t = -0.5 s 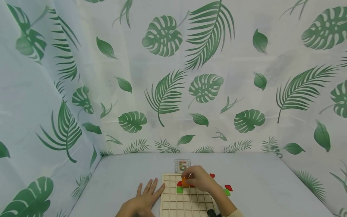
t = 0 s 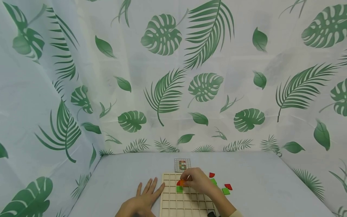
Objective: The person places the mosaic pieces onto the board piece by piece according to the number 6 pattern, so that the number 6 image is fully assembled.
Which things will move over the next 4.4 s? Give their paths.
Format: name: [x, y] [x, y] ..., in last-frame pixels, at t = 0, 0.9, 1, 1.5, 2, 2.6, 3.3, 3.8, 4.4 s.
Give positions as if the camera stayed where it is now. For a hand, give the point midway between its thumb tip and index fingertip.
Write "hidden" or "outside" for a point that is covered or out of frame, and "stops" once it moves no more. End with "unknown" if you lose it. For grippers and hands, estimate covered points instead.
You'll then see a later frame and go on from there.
orange square tile: [183, 183] [180, 192] [179, 193] [179, 196] stops
right hand: [187, 182] [184, 191] [184, 191] [184, 194] [185, 196] [184, 197] [194, 185] [204, 179] [217, 181]

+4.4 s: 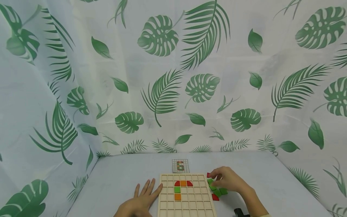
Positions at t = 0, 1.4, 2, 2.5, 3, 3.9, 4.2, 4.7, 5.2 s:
green square tile: [224, 192] [222, 190] [222, 190] [221, 185] [211, 177] [193, 178] [190, 182] [186, 189] [185, 195]
right hand: [215, 181] [227, 190] [228, 190] [226, 185] [215, 175] [198, 177] [194, 180] [190, 186] [189, 193]

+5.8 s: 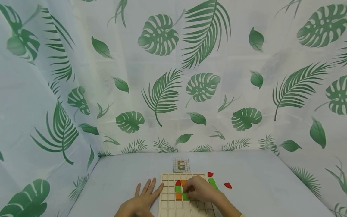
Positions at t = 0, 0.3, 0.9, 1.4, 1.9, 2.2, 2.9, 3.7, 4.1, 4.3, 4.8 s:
right hand: [190, 194] [190, 196] [191, 192] [198, 182] [207, 180] [210, 182] [218, 194] stops

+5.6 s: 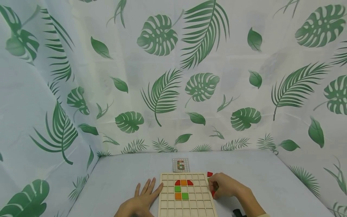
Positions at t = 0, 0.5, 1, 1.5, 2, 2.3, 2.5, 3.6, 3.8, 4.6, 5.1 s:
red quarter-circle tile: [213, 194] [206, 181] [194, 182] [193, 189] [192, 192] [192, 194] [192, 194] stops
right hand: [218, 194] [211, 181] [199, 183] [197, 187] [197, 190] [196, 192] [196, 192] [196, 196] [196, 196] [206, 180] [212, 178]

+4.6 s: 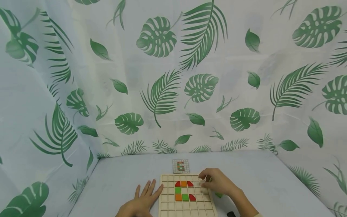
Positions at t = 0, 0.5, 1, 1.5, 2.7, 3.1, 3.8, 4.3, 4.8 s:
green square tile: [219, 195] [219, 195] [219, 195] [218, 194] [217, 188] [210, 179] [198, 181] [189, 186] [183, 192]
right hand: [205, 181] [212, 179] [219, 185] [225, 194] [221, 189] [212, 178] [203, 182] [194, 186] [188, 193]

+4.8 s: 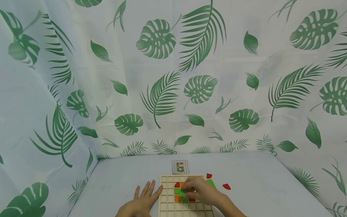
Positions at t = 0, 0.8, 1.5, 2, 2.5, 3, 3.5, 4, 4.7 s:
green square tile: [183, 193] [179, 204] stops
right hand: [188, 193] [183, 204] [183, 206] [183, 206] [183, 207] [182, 207] [187, 195] [197, 183] [210, 174]

